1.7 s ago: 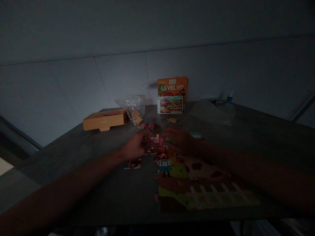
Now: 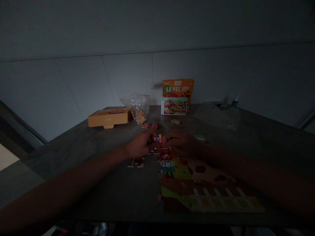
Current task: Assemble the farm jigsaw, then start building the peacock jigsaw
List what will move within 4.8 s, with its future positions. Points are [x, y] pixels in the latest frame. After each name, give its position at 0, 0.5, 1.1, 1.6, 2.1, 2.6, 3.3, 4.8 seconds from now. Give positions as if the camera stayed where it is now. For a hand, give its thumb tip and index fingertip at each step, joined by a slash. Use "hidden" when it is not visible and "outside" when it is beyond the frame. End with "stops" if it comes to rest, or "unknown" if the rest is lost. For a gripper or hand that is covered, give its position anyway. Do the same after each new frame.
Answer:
red barn jigsaw piece: [158, 140] [154, 141] [150, 145] [148, 151] [147, 155] hidden hidden hidden
left hand: [157, 144]/[156, 140] [151, 147]/[157, 144] [147, 151]/[153, 148] [149, 157]/[152, 155] [151, 158]/[149, 157] [155, 168]/[160, 159] [156, 167]/[157, 163] [158, 161]/[157, 159]

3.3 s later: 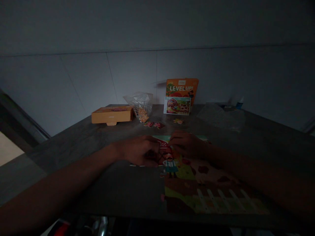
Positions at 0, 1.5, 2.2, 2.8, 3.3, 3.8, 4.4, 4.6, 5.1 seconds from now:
yellow-green and orange jigsaw piece: [179, 121] [179, 121] [179, 121] [179, 121] [179, 121] [179, 121] [179, 121] [178, 121] [173, 137]
left hand: [157, 166]/[159, 162] [160, 160]/[158, 158] [157, 159]/[159, 158] [157, 154]/[156, 154] [154, 145]/[154, 147] [155, 145]/[156, 147] [155, 145]/[157, 147] [164, 157]/[172, 151] [167, 164]/[179, 148]
right hand: [173, 145]/[170, 148] [174, 142]/[171, 144] [174, 142]/[172, 145] [180, 131]/[179, 127] [180, 132]/[182, 130] [181, 132]/[183, 133] [178, 132]/[177, 129] [176, 131]/[173, 125] [176, 140]/[167, 135]

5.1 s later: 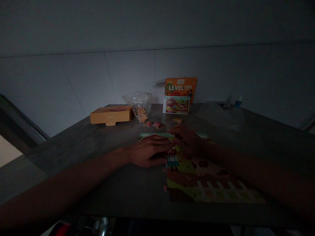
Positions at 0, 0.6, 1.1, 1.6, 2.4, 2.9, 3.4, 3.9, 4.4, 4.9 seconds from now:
yellow-green and orange jigsaw piece: [173, 136] [170, 139] [169, 139] [176, 137] [173, 137] [168, 139] [166, 136] [166, 141] [166, 141] [162, 141]
left hand: [167, 162]/[179, 147] [162, 144]/[169, 135] [160, 143]/[164, 138] [160, 144]/[162, 142] [163, 147]/[170, 135] [159, 146]/[163, 137] [158, 138]/[165, 133] [163, 139]/[163, 137] [162, 142]/[163, 137] [156, 137]/[165, 134]
right hand: [176, 139]/[167, 133] [174, 144]/[167, 127] [175, 145]/[167, 128] [179, 133]/[175, 124] [172, 144]/[167, 125] [174, 147]/[166, 132] [175, 146]/[167, 139] [174, 146]/[167, 139] [173, 149]/[172, 142] [173, 145]/[167, 137]

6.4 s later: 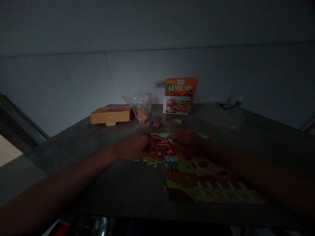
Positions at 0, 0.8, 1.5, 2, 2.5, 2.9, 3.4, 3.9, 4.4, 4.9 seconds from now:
yellow-green and orange jigsaw piece: [153, 158] [155, 167] [156, 167] [156, 167] [156, 166] [155, 167] [156, 167] [153, 168] stops
left hand: [149, 149]/[154, 152] [155, 176]/[169, 158] [156, 181]/[166, 161] [155, 180]/[166, 161] [154, 179]/[164, 160] [155, 179]/[168, 159] [155, 179]/[165, 159] [155, 178]/[168, 173] [156, 175]/[167, 172] [155, 175]/[167, 173]

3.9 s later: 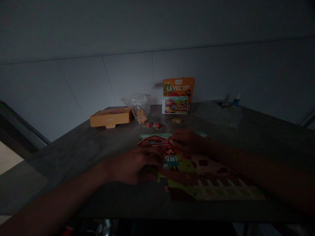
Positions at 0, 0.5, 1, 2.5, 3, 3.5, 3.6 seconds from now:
right hand: [173, 142]/[169, 142] [173, 142]/[170, 143] [174, 141]/[172, 142] [175, 141]/[178, 145] [174, 141]/[176, 144] [175, 141]/[180, 146] [175, 141]/[181, 146]

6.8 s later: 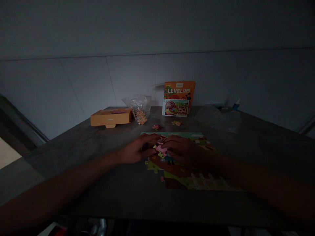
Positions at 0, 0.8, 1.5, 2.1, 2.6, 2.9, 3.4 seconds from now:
pink pig jigsaw piece: [161, 150] [160, 151] [151, 154] [154, 156] [154, 156] [157, 160] [157, 162]
left hand: [157, 151]/[164, 143] [156, 154]/[159, 148] [154, 148]/[163, 145] [157, 154]/[162, 144] [156, 150]/[159, 150] [157, 160]/[163, 155] [157, 163]/[164, 154]
right hand: [168, 152]/[161, 150] [169, 152]/[160, 148] [170, 152]/[158, 150] [173, 159]/[159, 159] [172, 162]/[160, 164] [173, 160]/[161, 162] [169, 159]/[161, 157]

